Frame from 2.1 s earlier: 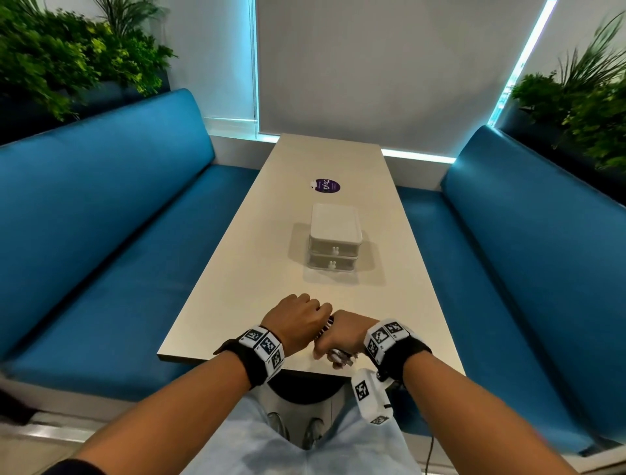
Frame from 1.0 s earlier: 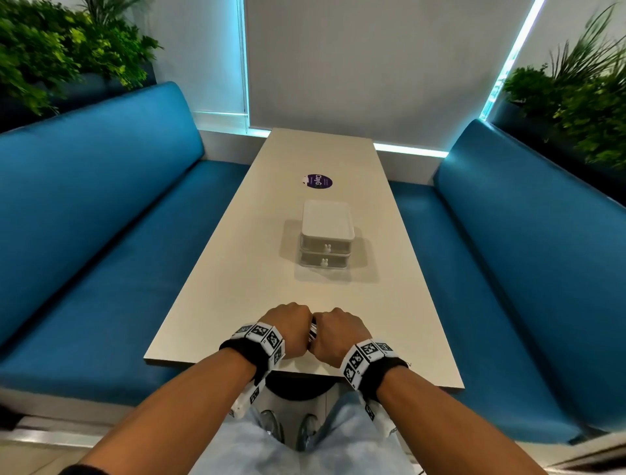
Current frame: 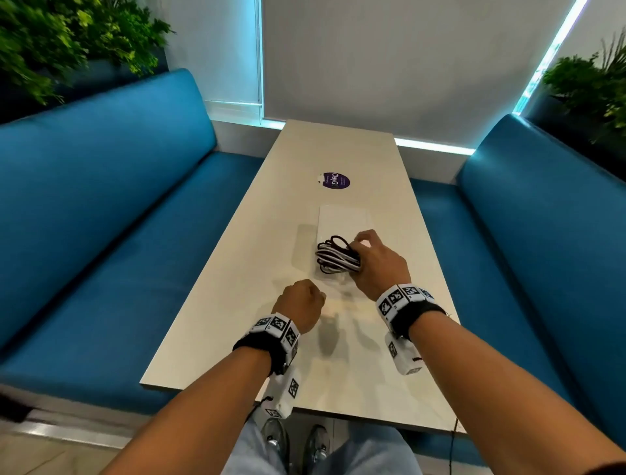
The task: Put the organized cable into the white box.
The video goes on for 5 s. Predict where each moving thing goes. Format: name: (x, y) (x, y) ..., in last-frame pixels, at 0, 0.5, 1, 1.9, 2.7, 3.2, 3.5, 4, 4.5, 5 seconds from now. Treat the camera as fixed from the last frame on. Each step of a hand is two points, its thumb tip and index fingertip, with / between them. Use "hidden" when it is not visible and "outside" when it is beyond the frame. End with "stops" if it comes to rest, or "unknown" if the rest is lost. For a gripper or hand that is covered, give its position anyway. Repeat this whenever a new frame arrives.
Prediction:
black and white cable bundle: (338, 257) (338, 274) (329, 291) (331, 288) (343, 351) (334, 357) (340, 341) (329, 337) (335, 347) (338, 344)
white two-drawer box: (343, 231) (346, 257) (346, 273) (344, 277) (347, 285) stops
clear plastic drawer: (340, 289) (338, 300) (340, 322) (345, 385) stops
left hand: (325, 295)/(318, 300) (330, 315)/(326, 319) (343, 325)/(326, 328) (322, 325)/(314, 335) (320, 323)/(320, 275) (323, 343)/(320, 276) (322, 345)/(319, 276) (318, 349)/(320, 278) (327, 346)/(322, 277) (327, 326)/(318, 280)
right hand: (352, 271)/(349, 254) (353, 290)/(347, 276) (344, 312)/(342, 295) (345, 309)/(344, 296) (361, 391)/(368, 371) (342, 393)/(358, 380) (341, 369)/(358, 356) (313, 360)/(321, 341) (348, 343)/(358, 339) (355, 335)/(358, 332)

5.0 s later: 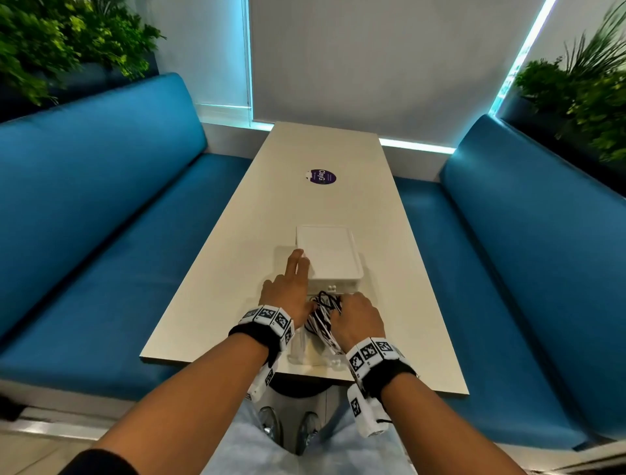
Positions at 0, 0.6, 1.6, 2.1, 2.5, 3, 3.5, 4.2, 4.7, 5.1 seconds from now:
black and white cable bundle: (324, 317) (323, 325) (335, 327) (327, 330) (332, 322) (330, 315) (331, 314) (324, 304) (322, 305) (326, 308)
clear plastic drawer: (321, 341) (321, 341) (321, 341) (321, 341) (321, 341) (321, 341) (332, 319) (325, 309) stops
left hand: (313, 302)/(305, 261) (325, 293)/(306, 262) (327, 301)/(309, 259) (330, 304)/(312, 260) (320, 324)/(309, 258) (321, 307)/(306, 262) (301, 280)/(307, 244) stops
right hand: (339, 308)/(342, 306) (336, 309)/(336, 312) (346, 311)/(343, 317) (325, 318)/(338, 314) (345, 310)/(363, 302) (333, 315)/(349, 322) (337, 301)/(361, 316) (313, 308)/(348, 301) (307, 313)/(350, 303) (328, 307)/(340, 300)

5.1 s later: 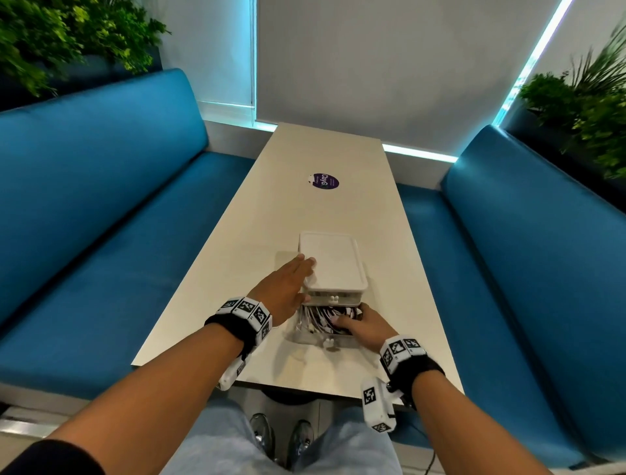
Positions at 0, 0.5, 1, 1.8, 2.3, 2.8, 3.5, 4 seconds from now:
clear plastic drawer: (328, 328) (331, 320) (332, 319) (334, 311) (325, 311) (325, 307) (322, 315) (321, 312)
left hand: (306, 290)/(313, 255) (317, 309)/(313, 256) (314, 313)/(316, 267) (314, 309)/(310, 269) (300, 304)/(307, 262) (299, 304)/(305, 286) (294, 310)/(294, 298) (287, 315)/(282, 299)
right hand: (330, 318)/(341, 310) (333, 310)/(354, 312) (317, 314)/(343, 312) (330, 314)/(344, 292) (329, 312)/(350, 302) (344, 318)/(349, 305) stops

